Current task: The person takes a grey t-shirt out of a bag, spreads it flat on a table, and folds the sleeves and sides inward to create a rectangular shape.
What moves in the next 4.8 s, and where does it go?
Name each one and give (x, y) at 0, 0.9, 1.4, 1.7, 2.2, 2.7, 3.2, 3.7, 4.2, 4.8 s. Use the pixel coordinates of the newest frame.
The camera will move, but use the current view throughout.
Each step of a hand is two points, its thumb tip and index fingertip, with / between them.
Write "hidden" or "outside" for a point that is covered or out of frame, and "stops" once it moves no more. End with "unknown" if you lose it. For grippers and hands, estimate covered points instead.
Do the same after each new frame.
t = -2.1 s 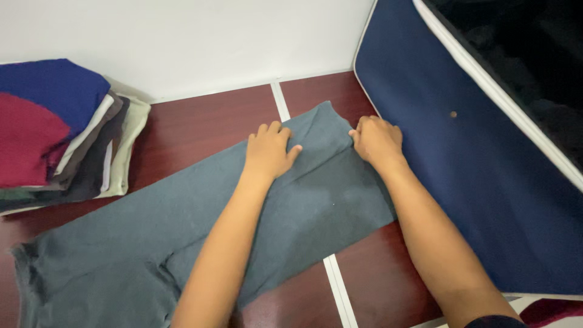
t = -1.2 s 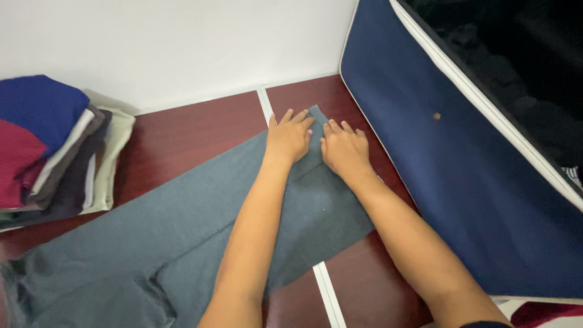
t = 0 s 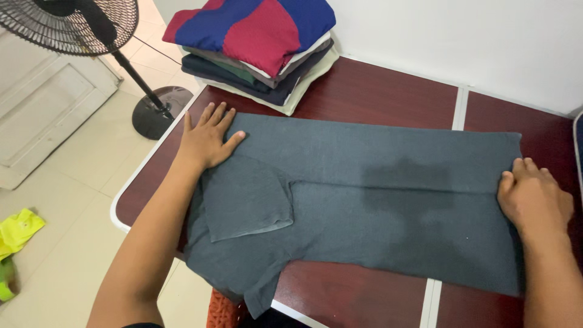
grey t-shirt: (342, 200) (354, 193) (349, 195) (349, 191) (348, 190) (342, 189) (348, 191) (366, 197) (359, 200) (353, 175)
left hand: (244, 135)/(231, 109) (306, 169)/(308, 135) (273, 153)/(268, 126) (271, 147)/(257, 121) (291, 160)/(282, 129) (241, 142)/(229, 112) (251, 133)/(236, 100) (203, 241)/(214, 226) (225, 273)/(231, 264) (234, 188)/(224, 177)
right hand: (509, 175)/(521, 167) (417, 173)/(426, 142) (486, 170)/(504, 144) (487, 166)/(504, 139) (396, 158)/(414, 127) (439, 144)/(449, 115) (446, 141)/(459, 113) (422, 157)/(429, 125) (299, 280)/(292, 267) (315, 197)/(327, 171)

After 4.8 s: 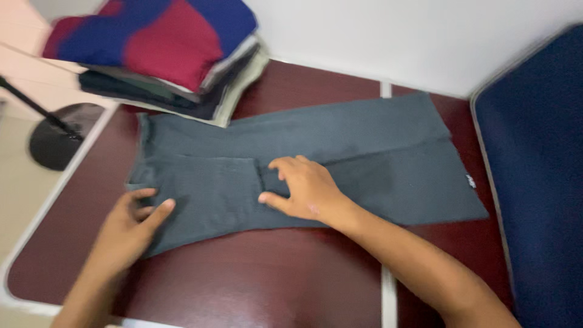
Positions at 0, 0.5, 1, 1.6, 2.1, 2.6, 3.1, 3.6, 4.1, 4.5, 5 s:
grey t-shirt: (301, 171) (291, 171) (309, 177) (305, 170) (292, 163) (304, 161) (316, 176) (326, 179) (320, 174) (322, 167) (319, 171)
left hand: (169, 206)/(154, 195) (201, 196)/(196, 170) (272, 227)/(269, 209) (268, 216)/(258, 210) (253, 157)/(243, 150) (196, 159)/(187, 134) (210, 195)/(203, 173) (205, 172)/(195, 162) (187, 141)/(174, 126) (205, 155)/(187, 122) (204, 153)/(195, 121)
right hand: (267, 202)/(274, 172) (372, 234)/(369, 207) (458, 262)/(454, 240) (475, 203)/(475, 200) (440, 151)/(455, 132) (391, 164)/(395, 137) (419, 157)/(420, 141) (255, 178)/(271, 187) (241, 151)/(253, 144) (286, 168)/(292, 150) (406, 146)/(408, 147)

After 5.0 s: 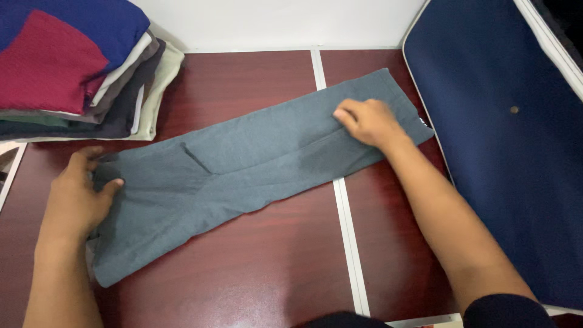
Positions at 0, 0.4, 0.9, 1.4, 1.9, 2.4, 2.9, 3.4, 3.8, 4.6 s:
grey t-shirt: (255, 164) (246, 160) (245, 164) (243, 165) (234, 167) (235, 166) (242, 166) (238, 162) (237, 165) (245, 161)
left hand: (120, 182)/(95, 149) (180, 216)/(161, 177) (209, 202)/(202, 179) (328, 152)/(315, 143) (378, 131)/(365, 127) (356, 129)/(345, 123) (249, 174)/(236, 172) (229, 162)/(211, 169) (264, 160)/(252, 158) (269, 155)/(262, 146)
right hand: (336, 113)/(340, 113) (373, 98)/(376, 99) (374, 98)/(378, 100) (393, 116)/(391, 105) (391, 108)/(390, 106) (398, 90)/(396, 94) (391, 93)/(392, 91) (382, 102)/(386, 93) (378, 113)/(382, 107) (367, 109)/(376, 79)

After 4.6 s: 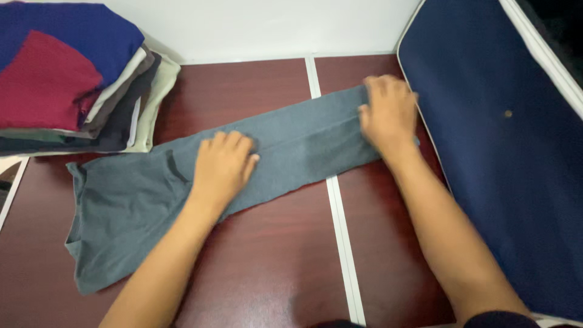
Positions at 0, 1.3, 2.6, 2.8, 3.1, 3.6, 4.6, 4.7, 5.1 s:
grey t-shirt: (237, 169) (248, 181) (221, 205) (221, 207) (217, 209) (232, 204) stops
left hand: (260, 162)/(253, 154) (167, 320)/(117, 268) (50, 193)/(51, 217) (46, 192)/(50, 215) (57, 197)/(43, 214) (63, 211)/(61, 207) (59, 213)/(50, 196) (66, 203)/(57, 198) (59, 209)/(58, 198)
right hand: (357, 112)/(364, 83) (348, 119)/(347, 103) outside outside outside/(84, 326) (96, 202)/(100, 198) (90, 195)/(91, 191) stops

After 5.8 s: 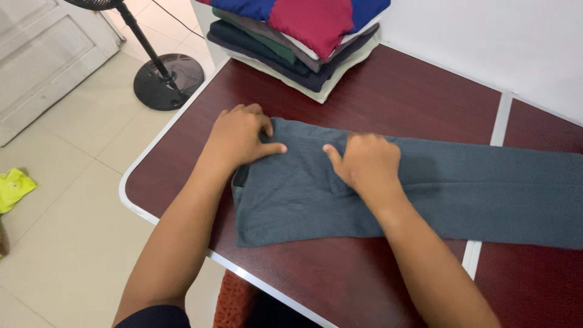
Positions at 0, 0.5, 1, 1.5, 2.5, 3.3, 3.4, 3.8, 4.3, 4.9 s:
grey t-shirt: (401, 189) (400, 184) (388, 178) (381, 172) (360, 154) (364, 154) (364, 154) (362, 153) (365, 155) (371, 155)
left hand: (280, 149)/(266, 133) (270, 137)/(260, 129) (284, 152)/(280, 135) (306, 183)/(305, 136) (274, 138)/(277, 106) (388, 186)/(390, 132) (386, 171)/(379, 120) (431, 168)/(435, 128) (407, 160)/(417, 126) (434, 213)/(434, 197)
right hand: (329, 150)/(353, 148) (329, 137)/(342, 139) (293, 167)/(306, 159) (364, 189)/(367, 148) (489, 161)/(511, 133) (487, 168)/(506, 140) (493, 166)/(513, 139) (443, 169)/(455, 135) (545, 172)/(565, 150) (525, 230)/(537, 212)

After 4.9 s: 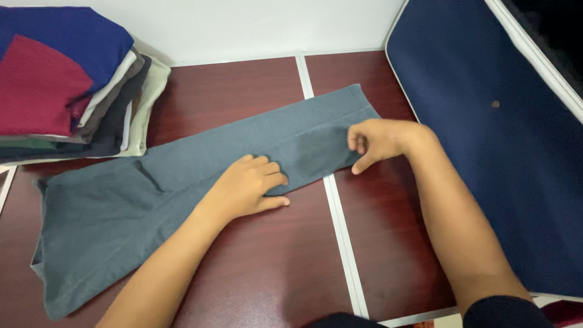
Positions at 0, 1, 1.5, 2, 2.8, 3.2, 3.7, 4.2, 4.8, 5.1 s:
grey t-shirt: (211, 178) (213, 176) (212, 174) (214, 172) (214, 169) (215, 168) (211, 171) (215, 169) (196, 177) (200, 179)
left hand: (286, 198)/(280, 185) (286, 192)/(274, 183) (263, 170)/(244, 131) (248, 159)/(225, 124) (246, 158)/(224, 124) (247, 157)/(227, 122) (239, 156)/(218, 123) (304, 141)/(284, 109) (206, 197)/(176, 153) (138, 241)/(89, 206)
right hand: (359, 168)/(359, 149) (348, 164)/(356, 155) (312, 134)/(313, 105) (251, 145)/(257, 105) (313, 119)/(319, 89) (282, 130)/(291, 91) (304, 131)/(302, 101) (292, 143)/(297, 106) (315, 132)/(311, 101) (320, 132)/(318, 105)

